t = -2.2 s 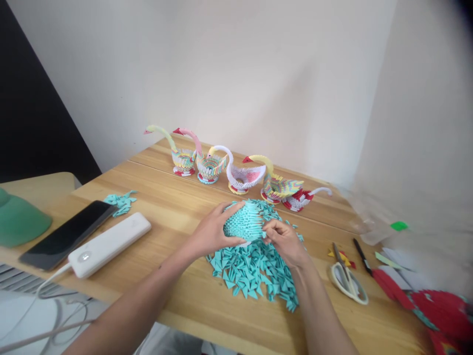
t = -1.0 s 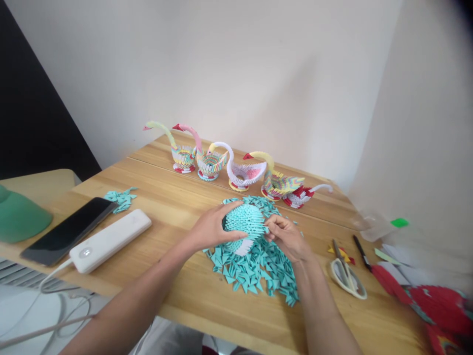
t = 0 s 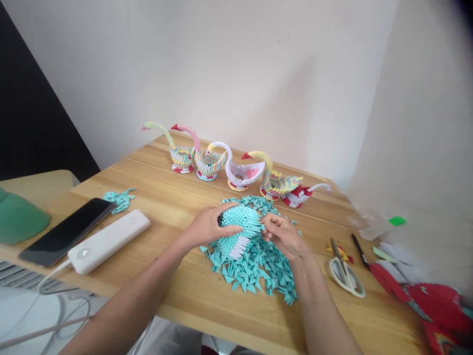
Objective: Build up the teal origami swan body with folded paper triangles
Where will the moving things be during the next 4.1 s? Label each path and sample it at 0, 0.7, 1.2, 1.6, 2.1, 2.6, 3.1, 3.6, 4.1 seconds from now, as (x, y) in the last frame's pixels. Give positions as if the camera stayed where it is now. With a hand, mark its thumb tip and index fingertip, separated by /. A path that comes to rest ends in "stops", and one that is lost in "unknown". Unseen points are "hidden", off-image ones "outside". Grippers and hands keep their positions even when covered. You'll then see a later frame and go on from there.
teal origami swan body: (241, 227) (242, 213) (242, 215) (243, 215) (241, 212) (239, 212) (241, 217) (239, 213) (236, 213)
left hand: (241, 230)/(238, 204) (243, 229)/(236, 194) (245, 229)/(234, 197) (245, 228)/(233, 197) (245, 223)/(229, 195) (246, 226)/(230, 196) (247, 229)/(234, 199) (245, 225)/(232, 195) (245, 225)/(232, 193)
right hand: (264, 222)/(264, 228) (265, 216)/(262, 216) (263, 217)/(259, 218) (261, 219)/(259, 221) (269, 215)/(257, 208) (257, 222)/(255, 211) (262, 222)/(256, 227) (266, 213)/(260, 206) (253, 216)/(252, 223)

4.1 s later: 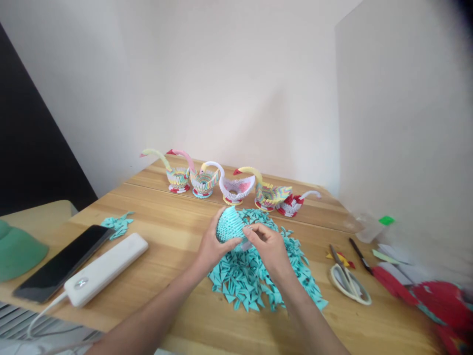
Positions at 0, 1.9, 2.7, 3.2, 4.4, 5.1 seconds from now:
teal origami swan body: (230, 227) (222, 215) (230, 224) stops
left hand: (239, 237)/(225, 208) (222, 220)/(210, 202) (234, 232)/(221, 205) (214, 213)/(229, 213) (216, 213)/(237, 219) (216, 214)/(240, 223)
right hand: (245, 227)/(245, 235) (271, 239)/(265, 225) (248, 223)/(243, 226) (252, 233)/(248, 222) (249, 238)/(249, 207) (243, 239)/(240, 225)

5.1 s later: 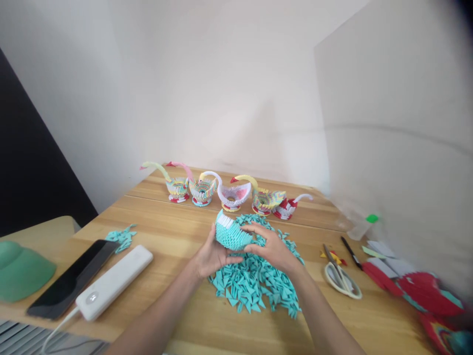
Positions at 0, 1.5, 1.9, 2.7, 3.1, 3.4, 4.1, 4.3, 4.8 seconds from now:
teal origami swan body: (232, 233) (226, 230) (210, 219) (206, 225) (204, 228) (201, 232) stops
teal folded paper triangle: hidden hidden (270, 253) (264, 253) (262, 249) (264, 253) (260, 274) (256, 278) (246, 268)
left hand: (217, 223)/(239, 230) (218, 225)/(224, 221) (213, 223)/(201, 210) (211, 234)/(197, 213) unknown
right hand: (242, 245)/(238, 232) (293, 266)/(287, 263) (273, 257)/(270, 253) (266, 253)/(265, 252) (267, 254)/(261, 250) (267, 255)/(263, 248) (262, 275)/(257, 272) (260, 278)/(258, 282) (250, 276)/(245, 258)

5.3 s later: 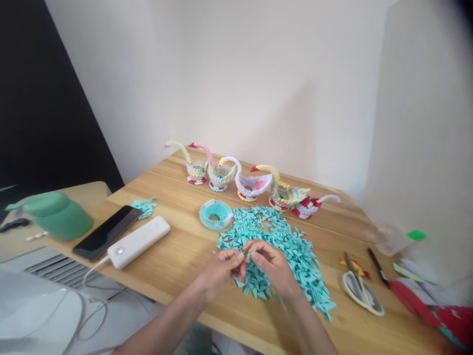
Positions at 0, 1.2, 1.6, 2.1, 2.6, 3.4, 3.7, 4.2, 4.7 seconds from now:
teal origami swan body: (216, 214) (240, 213) (244, 222) (245, 224) (245, 223) (242, 219) (239, 218) (235, 214) (238, 215)
teal folded paper triangle: (248, 256) (275, 219) (267, 230) (266, 231) (263, 234) hidden hidden hidden hidden
left hand: (242, 252)/(241, 265) (240, 217)/(231, 195) (244, 229)/(235, 204) (244, 232)/(237, 205) (245, 233)/(237, 205) (243, 226)/(231, 201) (243, 226)/(229, 201) (238, 221)/(224, 199) (242, 225)/(225, 199)
right hand: (251, 251)/(248, 255) (276, 218)/(274, 219) (272, 228)/(267, 228) (269, 230)/(267, 232) (266, 232)/(264, 234) (258, 224)/(257, 228) (255, 222)/(254, 227) (251, 216)/(248, 221) (251, 220)/(250, 226)

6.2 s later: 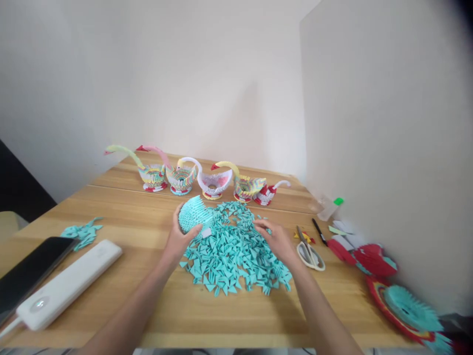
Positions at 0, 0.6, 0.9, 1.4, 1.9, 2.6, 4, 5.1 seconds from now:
teal origami swan body: (195, 216) (199, 219) (205, 222) (211, 227) (211, 228) (212, 230) (201, 204) (205, 211)
teal folded paper triangle: hidden (244, 231) (237, 223) (237, 229) (234, 231) (231, 232) (239, 215) (219, 205)
left hand: (200, 222)/(182, 204) (204, 226)/(188, 207) (209, 233)/(193, 207) (215, 243)/(201, 210) (214, 242)/(200, 210) (216, 244)/(203, 211) (205, 210)/(187, 192) (207, 222)/(193, 197)
right hand: (254, 227)/(249, 225) (245, 232)/(245, 233) (238, 224)/(235, 220) (237, 228)/(237, 224) (237, 230)/(236, 228) (234, 230)/(233, 229) (243, 216)/(243, 212) (223, 205)/(223, 203)

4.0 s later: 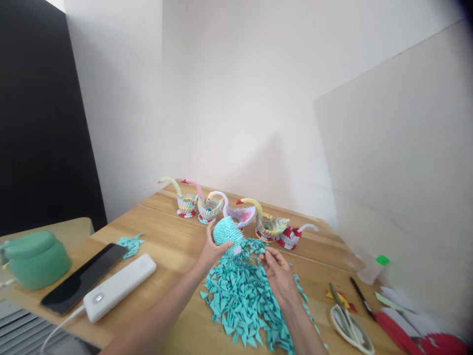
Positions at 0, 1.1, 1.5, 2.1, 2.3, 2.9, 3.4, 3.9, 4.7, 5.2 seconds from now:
teal origami swan body: (228, 235) (230, 242) (231, 244) (232, 244) (231, 244) (231, 244) (229, 243) (228, 243) (233, 245) (237, 241)
teal folded paper triangle: (262, 251) (245, 239) (245, 241) hidden hidden hidden hidden hidden hidden hidden
left hand: (232, 241)/(216, 221) (233, 253)/(221, 227) (234, 256)/(222, 227) (235, 257)/(224, 228) (234, 256)/(223, 228) (234, 257)/(223, 228) (233, 254)/(221, 228) (233, 254)/(220, 227) (234, 262)/(232, 234) (231, 250)/(222, 228)
right hand: (267, 253)/(267, 250) (248, 239)/(248, 238) (246, 242)/(246, 241) (246, 244)/(246, 242) (246, 244)/(246, 236) (243, 245)/(242, 249) (239, 244)/(238, 247) (234, 248)/(238, 252) (241, 241)/(242, 249) (245, 247)/(245, 248)

